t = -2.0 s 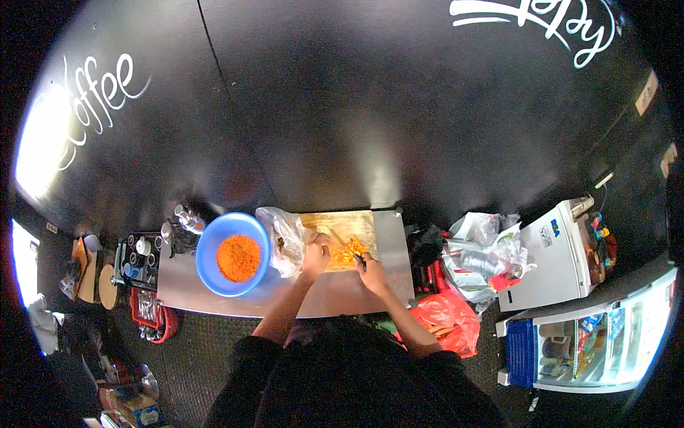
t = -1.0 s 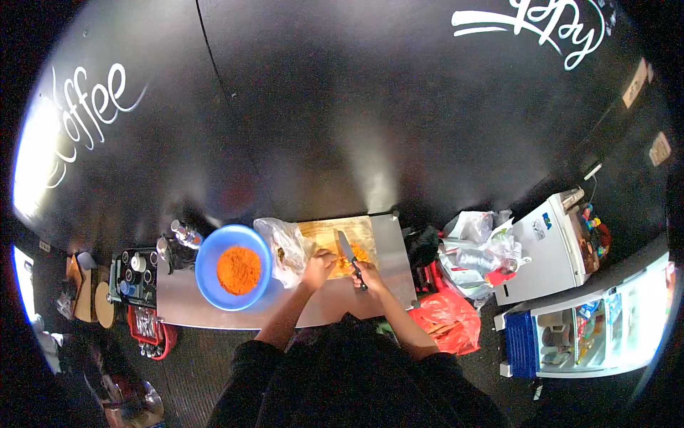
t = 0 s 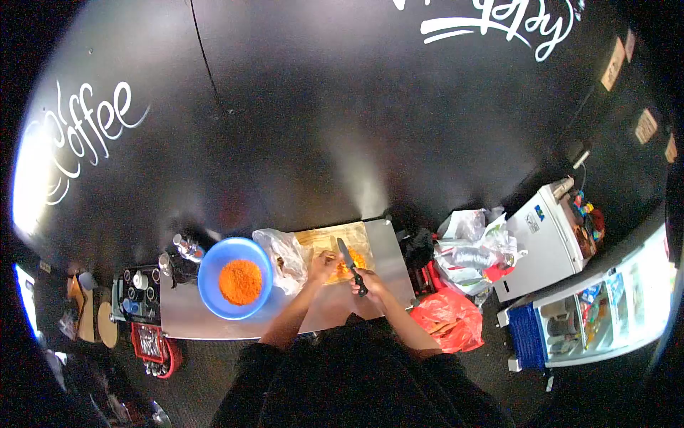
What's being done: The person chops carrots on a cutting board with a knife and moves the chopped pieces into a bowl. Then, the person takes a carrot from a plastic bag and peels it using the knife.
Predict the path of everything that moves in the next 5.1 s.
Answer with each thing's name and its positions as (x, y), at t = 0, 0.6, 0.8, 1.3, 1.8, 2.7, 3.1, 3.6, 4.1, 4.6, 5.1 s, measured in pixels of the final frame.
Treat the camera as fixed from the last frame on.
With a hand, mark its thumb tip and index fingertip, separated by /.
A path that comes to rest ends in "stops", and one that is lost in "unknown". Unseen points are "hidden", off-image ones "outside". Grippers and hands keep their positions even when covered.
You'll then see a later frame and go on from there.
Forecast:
black-handled kitchen knife: (351, 264) (367, 265) (369, 266) (378, 268) (376, 277) (361, 267) (358, 267) (357, 263) stops
bunch of carrot strips: (337, 266) (347, 265) (347, 265) (358, 268) (359, 266) (351, 259) (349, 258) stops
left hand: (342, 259)/(335, 258) (339, 258)/(340, 256) (334, 264)/(340, 257) (353, 271)/(370, 258) (358, 272)/(366, 260) (351, 275)/(354, 266) stops
right hand: (356, 268)/(350, 274) (372, 268)/(367, 276) (375, 269)/(370, 276) (382, 272)/(378, 278) (380, 282)/(376, 286) (361, 283)/(371, 271) (359, 282)/(368, 273) (357, 283)/(367, 271) (357, 275)/(364, 268) (355, 282)/(364, 271) (352, 275)/(363, 270)

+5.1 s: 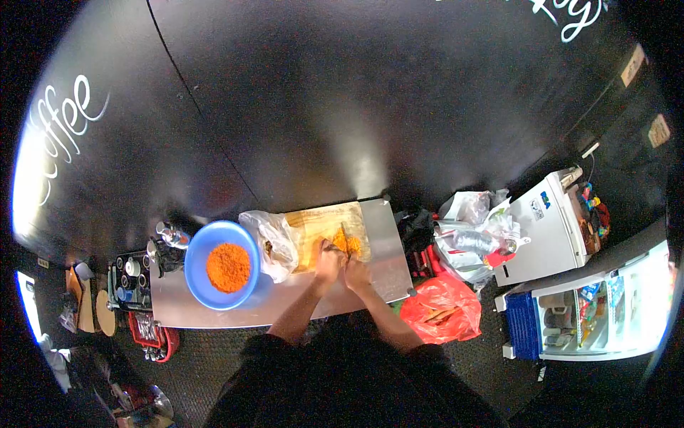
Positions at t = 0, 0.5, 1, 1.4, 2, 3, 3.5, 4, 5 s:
left hand: (342, 258)/(344, 256) (339, 256)/(341, 254) (345, 245)/(345, 243) (345, 247)/(344, 244) (343, 254)/(343, 249) (339, 257)/(339, 253) (341, 257)/(339, 254) (340, 260)/(340, 257) (338, 243)/(335, 241)

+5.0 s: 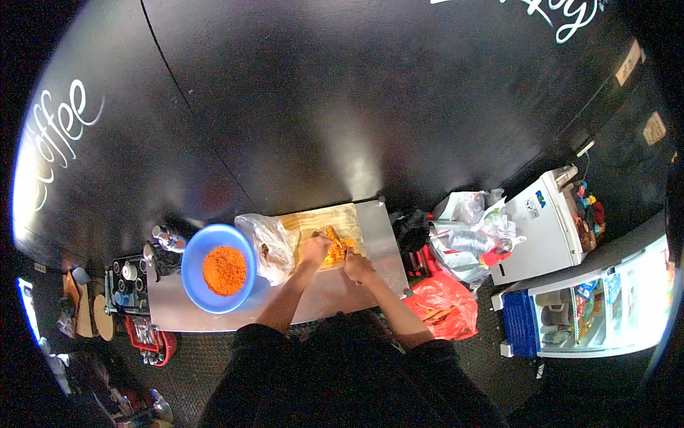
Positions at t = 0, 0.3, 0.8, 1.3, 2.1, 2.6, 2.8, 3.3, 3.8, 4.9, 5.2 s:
black-handled kitchen knife: (341, 245) (338, 249) (335, 244) (335, 243) (334, 243) (334, 248) (333, 246) (332, 244) (331, 250) stops
left hand: (334, 245)/(331, 243) (330, 246)/(332, 245) (328, 248)/(329, 247) (330, 248)/(330, 246) (328, 250)/(328, 247) (324, 252)/(325, 246) (328, 263)/(329, 252) (327, 261)/(328, 254) (328, 260)/(326, 255) stops
right hand: (346, 259)/(350, 254) (338, 266)/(346, 257) (338, 260)/(346, 250) (336, 257)/(342, 251) (338, 261)/(343, 253) (334, 261)/(342, 255) (333, 261)/(342, 255) (334, 260)/(339, 254) (334, 267)/(340, 261) stops

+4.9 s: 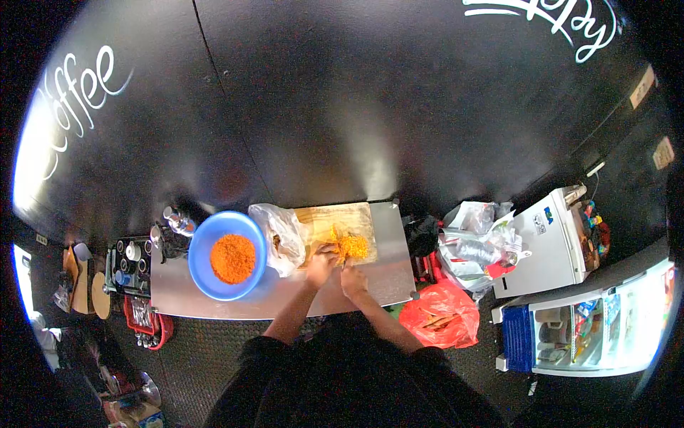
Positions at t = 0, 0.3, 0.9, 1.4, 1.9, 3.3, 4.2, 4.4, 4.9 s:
left hand: (336, 259)/(337, 255) (336, 259)/(336, 256) (337, 257)/(332, 244) (331, 256)/(330, 246) (331, 257)/(330, 246) (326, 255)/(326, 251) (324, 259)/(325, 254) (321, 251)/(321, 248) (325, 249)/(328, 245)

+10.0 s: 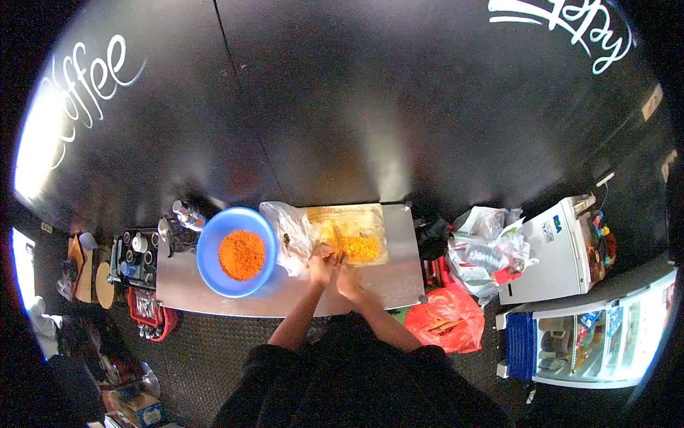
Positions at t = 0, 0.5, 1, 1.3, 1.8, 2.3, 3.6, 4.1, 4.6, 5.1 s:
black-handled kitchen knife: (340, 247) (345, 245) (347, 246) (346, 248) (341, 246) (338, 244) (345, 241) (342, 241) (342, 242) (360, 241)
left hand: (332, 254)/(328, 249) (325, 238)/(321, 230) (334, 245)/(338, 243) (335, 247)/(335, 244) (334, 252)/(335, 248) (331, 251)/(331, 245) (329, 237)/(327, 234) (337, 253)/(339, 248) (336, 252)/(336, 247) (344, 250)/(343, 243)
right hand: (339, 264)/(346, 258) (344, 261)/(353, 258) (347, 264)/(355, 261) (345, 262)/(353, 258) (341, 261)/(348, 258) (341, 259)/(347, 259) (346, 258)/(355, 253) (343, 261)/(352, 257) (345, 261)/(350, 255) (361, 255)/(369, 251)

